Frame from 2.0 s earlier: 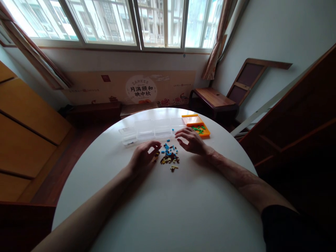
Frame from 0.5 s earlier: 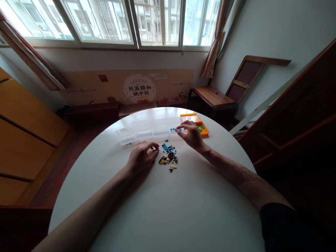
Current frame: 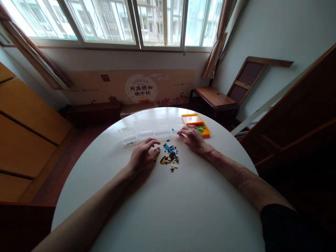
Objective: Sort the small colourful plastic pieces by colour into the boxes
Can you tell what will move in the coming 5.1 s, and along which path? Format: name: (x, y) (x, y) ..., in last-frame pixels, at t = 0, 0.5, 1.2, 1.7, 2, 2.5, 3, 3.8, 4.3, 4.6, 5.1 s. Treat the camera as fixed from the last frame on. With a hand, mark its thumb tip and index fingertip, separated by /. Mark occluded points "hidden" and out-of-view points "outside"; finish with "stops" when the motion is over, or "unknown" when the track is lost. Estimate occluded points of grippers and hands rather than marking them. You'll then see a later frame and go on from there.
small blue plastic piece: hidden hidden (173, 145) (179, 132) hidden hidden hidden hidden hidden hidden hidden
left hand: (158, 149)/(160, 147) (159, 150)/(161, 148) (159, 149)/(161, 148) (159, 150)/(161, 149) (159, 149)/(161, 148) (160, 150)/(162, 149) (159, 149)/(162, 148) (159, 149)/(161, 148) (159, 150)/(162, 149) (163, 152)/(165, 150) (164, 153)/(167, 151)
right hand: (180, 135)/(177, 135) (175, 144)/(172, 143) (173, 145)/(173, 147) (182, 131)/(180, 133) (180, 136)/(178, 136) (174, 149)/(174, 150) (174, 148)/(174, 149) (176, 140)/(176, 141) (176, 140)/(174, 140) (172, 148)/(172, 149) (171, 148)/(172, 148)

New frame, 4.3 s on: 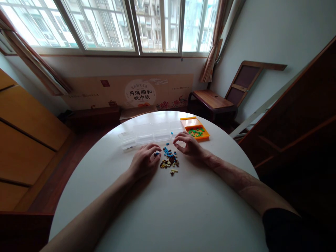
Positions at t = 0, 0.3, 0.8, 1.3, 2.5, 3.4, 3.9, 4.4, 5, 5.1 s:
small teal-blue plastic brick: (167, 144) (167, 144) (167, 144) (167, 144) (170, 146) (177, 135) hidden hidden hidden hidden
small blue plastic piece: hidden (170, 151) (170, 151) (181, 132) hidden hidden hidden hidden hidden hidden
small blue plastic piece: hidden hidden hidden hidden hidden hidden hidden (167, 150) (177, 135) hidden
right hand: (176, 144)/(174, 144) (172, 152)/(172, 152) (171, 151)/(172, 152) (182, 131)/(182, 133) (172, 147)/(171, 149) (180, 135)/(178, 135) (167, 153)/(167, 152) (167, 151)/(168, 152) (178, 136)/(178, 137) (177, 137)/(178, 138)

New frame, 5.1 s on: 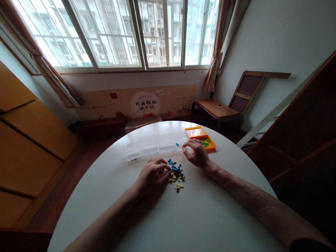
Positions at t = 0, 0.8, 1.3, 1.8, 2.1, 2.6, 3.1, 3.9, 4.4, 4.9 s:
small blue plastic piece: hidden hidden (172, 164) (173, 164) (173, 165) (183, 146) hidden hidden hidden hidden
left hand: (170, 171)/(172, 173) (169, 169)/(169, 171) (171, 167)/(172, 166) (172, 166)/(173, 165) (171, 166)/(172, 165) (162, 163)/(162, 163) (162, 169)/(163, 169) (162, 167)/(162, 168) (167, 169)/(167, 171) (171, 171)/(170, 172)
right hand: (184, 148)/(184, 150) (182, 152)/(182, 154) (173, 169)/(173, 166) (174, 165)/(175, 165) (175, 165)/(174, 165) (183, 147)/(184, 149) (184, 148)/(184, 148) (184, 151)/(183, 152) (174, 171)/(171, 167) (174, 173)/(173, 171)

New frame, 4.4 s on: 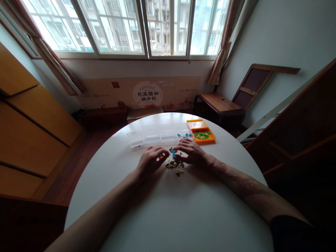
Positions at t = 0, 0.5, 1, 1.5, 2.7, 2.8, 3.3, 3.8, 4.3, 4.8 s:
small blue plastic piece: hidden (173, 155) (185, 135) hidden hidden hidden hidden hidden hidden hidden
small blue plastic piece: hidden hidden hidden hidden (179, 143) (184, 135) hidden hidden hidden hidden
left hand: (169, 154)/(168, 156) (172, 156)/(171, 157) (163, 153)/(164, 152) (162, 154)/(162, 154) (170, 154)/(170, 154) (168, 154)/(168, 154) stops
right hand: (175, 156)/(172, 152) (175, 158)/(174, 157) (186, 135)/(186, 136) (186, 138)/(185, 139) (180, 143)/(180, 144) (185, 136)/(185, 137) (180, 152)/(178, 153) (179, 154)/(179, 155) (182, 143)/(182, 144) (177, 150)/(174, 149)

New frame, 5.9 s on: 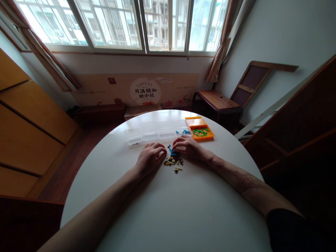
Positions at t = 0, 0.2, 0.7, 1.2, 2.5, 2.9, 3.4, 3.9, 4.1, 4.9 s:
small blue plastic piece: (173, 149) (173, 149) (185, 130) hidden hidden hidden hidden hidden hidden hidden
small blue plastic piece: hidden hidden hidden hidden hidden hidden (172, 149) (175, 143) (184, 131) hidden
left hand: (165, 152)/(166, 155) (164, 152)/(166, 154) (163, 149)/(164, 150) (170, 152)/(169, 152) stops
right hand: (174, 150)/(173, 151) (174, 149)/(173, 151) (186, 132)/(184, 130) (173, 152)/(172, 152) (182, 138)/(180, 139) (180, 140)/(178, 141) (172, 155)/(172, 152) (176, 146)/(176, 146) (185, 133)/(185, 131) (172, 155)/(170, 152)

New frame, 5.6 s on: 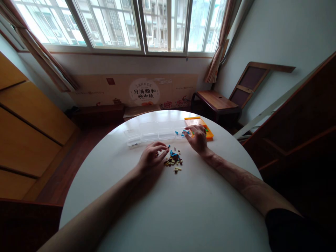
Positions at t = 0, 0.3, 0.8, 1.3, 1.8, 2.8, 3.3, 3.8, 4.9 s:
small blue plastic piece: hidden (171, 152) (172, 151) (173, 146) (184, 131) hidden hidden hidden hidden
right hand: (184, 132)/(184, 131) (175, 148)/(172, 149) (174, 152)/(172, 153) (175, 146)/(174, 148) (185, 131)/(186, 132) (175, 150)/(174, 151) (177, 148)/(177, 148) (178, 143)/(177, 144) (173, 153)/(171, 151)

